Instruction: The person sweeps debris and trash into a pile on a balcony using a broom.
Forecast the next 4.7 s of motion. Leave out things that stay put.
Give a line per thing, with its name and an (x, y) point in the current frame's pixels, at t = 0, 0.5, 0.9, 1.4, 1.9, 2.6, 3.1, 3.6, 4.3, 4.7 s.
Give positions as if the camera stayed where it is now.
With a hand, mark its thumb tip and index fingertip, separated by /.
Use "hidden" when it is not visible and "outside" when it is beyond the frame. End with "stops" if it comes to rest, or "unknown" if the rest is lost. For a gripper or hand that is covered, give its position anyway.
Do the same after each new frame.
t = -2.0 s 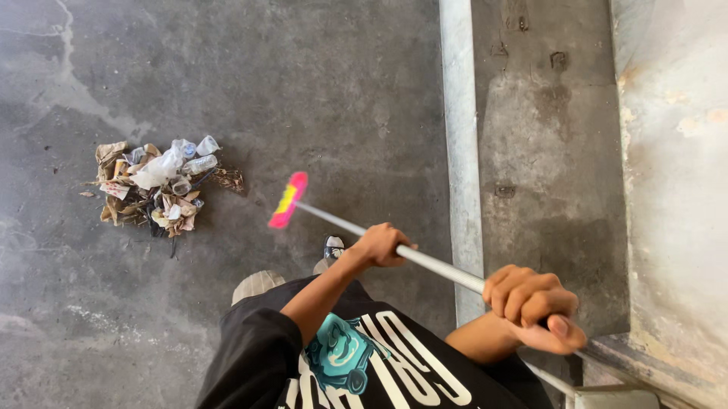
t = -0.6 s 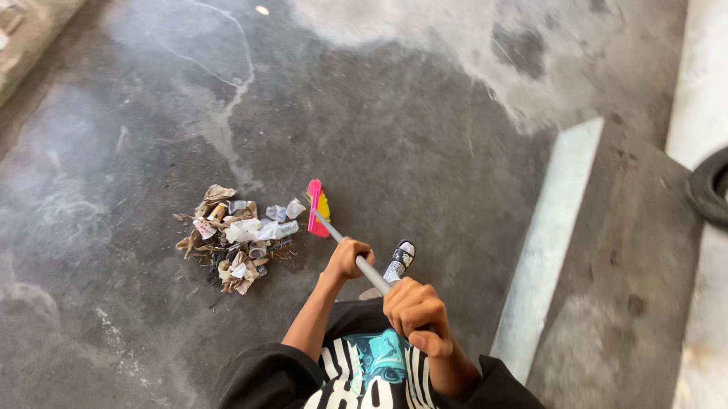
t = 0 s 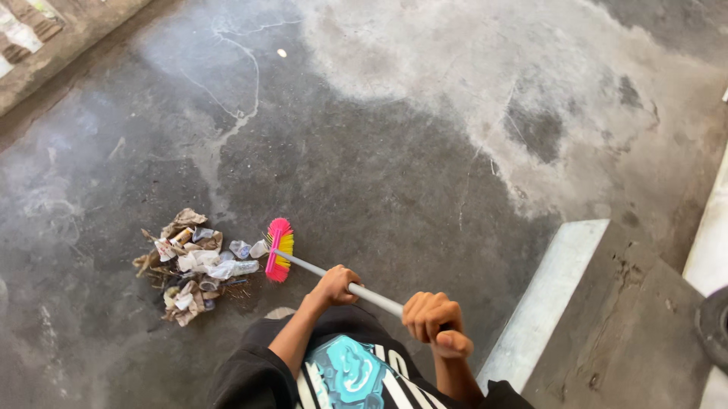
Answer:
pink and yellow broom with grey handle: (318, 272) (336, 253) (381, 205) (258, 162) (242, 141) (299, 159) (335, 132) (275, 242) (293, 378) (258, 383)
pile of paper, plastic and leaf trash: (196, 265) (196, 265) (196, 265) (196, 265) (196, 265) (196, 265) (196, 265) (199, 312) (197, 263) (197, 263)
left hand: (359, 290)/(352, 291) (369, 276)/(361, 282) (401, 238)/(389, 245) (316, 181)/(316, 186) (307, 155)/(306, 163) (334, 158)/(333, 163) (378, 129)/(372, 134) (310, 192)/(309, 194) (268, 308)/(276, 310) (252, 306)/(263, 312)
right hand: (444, 336)/(442, 341) (480, 349)/(476, 342) (421, 355)/(446, 340) (380, 162)/(387, 172) (329, 159)/(342, 151) (419, 106)/(408, 116) (478, 25)/(453, 61) (384, 130)/(366, 160) (189, 241)/(227, 270) (259, 312)/(279, 298)

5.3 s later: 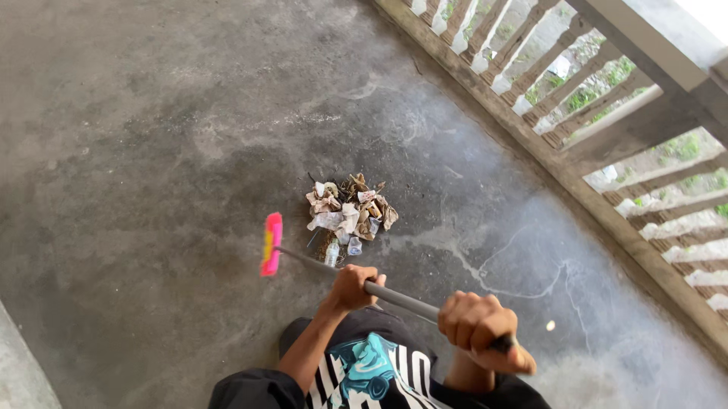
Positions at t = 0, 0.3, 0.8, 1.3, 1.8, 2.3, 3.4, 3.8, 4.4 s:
pink and yellow broom with grey handle: (330, 270) (325, 274) (387, 235) (304, 224) (263, 206) (140, 166) (281, 90) (288, 40) (241, 20)
pile of paper, plastic and leaf trash: (349, 216) (349, 216) (372, 191) (352, 203) stops
left hand: (382, 273)/(370, 285) (365, 274)/(360, 270) (425, 263)/(422, 259) (349, 251)/(348, 244) (333, 245)/(340, 236) (211, 188)/(202, 184) (326, 157)/(324, 164) (324, 125)/(329, 127) (260, 86)/(254, 87)
right hand: (515, 360)/(481, 350) (458, 250)/(444, 266) (547, 310)/(526, 310) (456, 242)/(443, 252) (289, 257)/(307, 257) (191, 199)/(200, 202) outside/(261, 14) outside outside

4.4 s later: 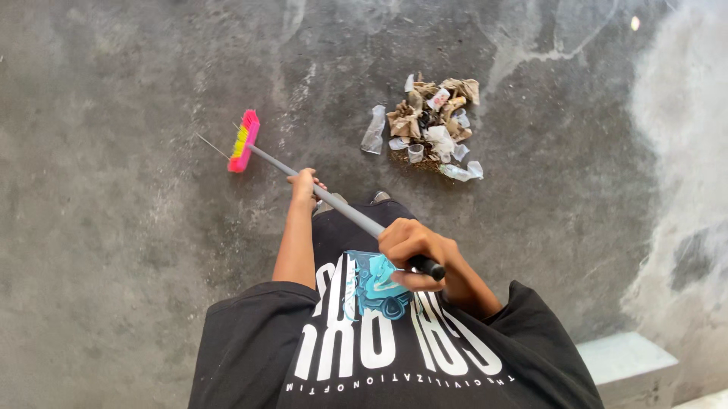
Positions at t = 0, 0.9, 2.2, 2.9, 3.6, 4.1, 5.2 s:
pink and yellow broom with grey handle: (291, 173) (496, 186) (489, 100) (518, 85) (551, 223) (503, 347) (625, 195)
left hand: (311, 169)/(302, 174) (473, 196)/(461, 189) (446, 128)/(443, 129) (475, 128)/(467, 125) (539, 280)/(520, 257) (431, 335)/(431, 332) (530, 221)/(534, 220)
right hand: (402, 278)/(421, 263) (677, 401)/(674, 380) (704, 207)/(640, 208) outside/(672, 208) outside outside outside

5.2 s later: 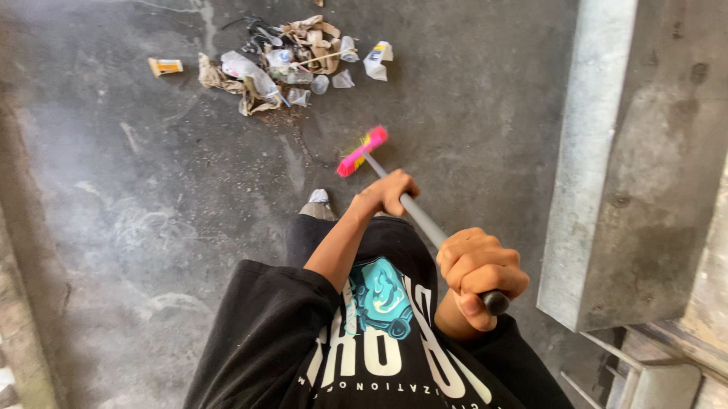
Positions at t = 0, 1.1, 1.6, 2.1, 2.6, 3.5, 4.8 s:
pink and yellow broom with grey handle: (384, 176) (529, 87) (520, 41) outside outside outside (392, 235)
pile of paper, plastic and leaf trash: (282, 66) (282, 66) outside (273, 48) stops
left hand: (401, 206)/(402, 195) (513, 133)/(505, 132) (520, 88)/(508, 91) (591, 85)/(576, 89) outside outside (387, 194)/(375, 199)
right hand: (461, 290)/(464, 283) outside/(699, 167) outside/(727, 149) outside outside outside (417, 140)/(420, 148)

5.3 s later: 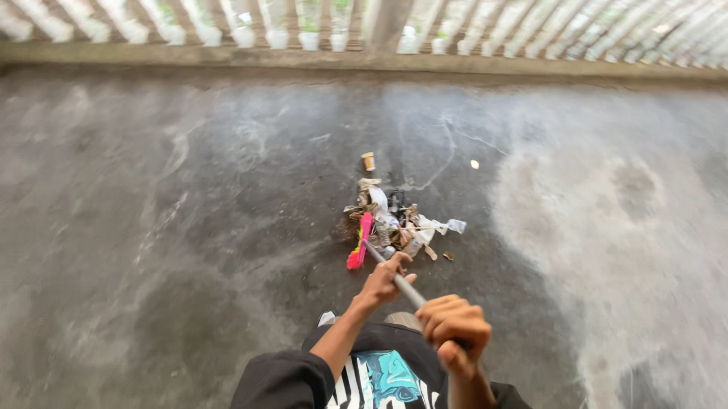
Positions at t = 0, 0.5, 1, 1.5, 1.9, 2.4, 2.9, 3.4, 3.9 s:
pink and yellow broom with grey handle: (382, 261) (339, 287) (486, 288) (497, 309) (468, 284) (376, 189) (389, 179) (446, 189) (443, 218)
pile of paper, plastic and leaf trash: (389, 223) (393, 214) (393, 214) (393, 214) (393, 214) (393, 214) (393, 214) (400, 204) (409, 210)
left hand: (419, 279)/(412, 263) (367, 286)/(355, 271) (492, 312)/(490, 299) (501, 336)/(483, 331) (464, 301)/(455, 307) (390, 216)/(380, 214) (402, 204)/(390, 194) (463, 242)/(456, 225) (447, 252)/(448, 245)
right hand: (462, 347)/(447, 344) (482, 294)/(463, 316) (642, 385)/(614, 390) outside outside (529, 284)/(485, 279) (459, 219)/(454, 224) (535, 267)/(527, 269) (560, 320)/(552, 320)

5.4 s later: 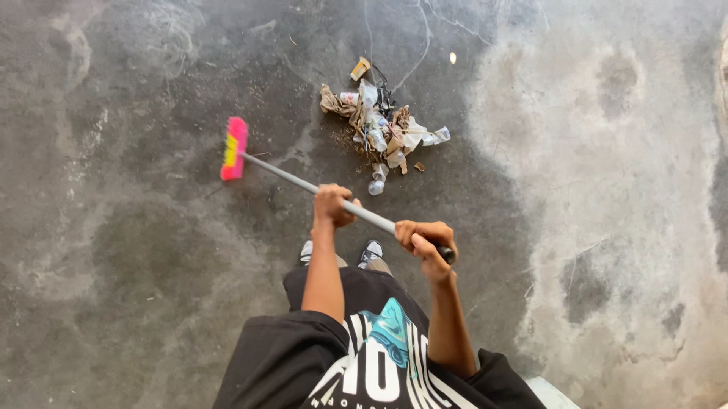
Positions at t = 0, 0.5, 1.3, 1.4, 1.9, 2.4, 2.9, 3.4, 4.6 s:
pink and yellow broom with grey handle: (312, 189) (379, 176) (418, 172) (446, 178) (427, 190) (412, 229) (537, 225) (532, 218) (516, 95)
pile of paper, plastic and leaf trash: (375, 123) (381, 116) (421, 117) (428, 124) (431, 120) (431, 120) (431, 120) (431, 120) (434, 65)
left hand: (359, 200)/(347, 205) (405, 203)/(397, 202) (421, 199)/(418, 195) (446, 210)/(443, 204) (437, 215)/(438, 209) (420, 234)/(417, 228) (556, 245)/(539, 252) (519, 220)/(509, 235) (522, 138)/(508, 149)
right hand: (419, 242)/(425, 253) (380, 297)/(412, 301) (488, 253)/(499, 260) (519, 271)/(529, 277) (555, 247)/(550, 259) (521, 241)/(517, 250) outside (650, 303)/(641, 310) (681, 174)/(695, 191)

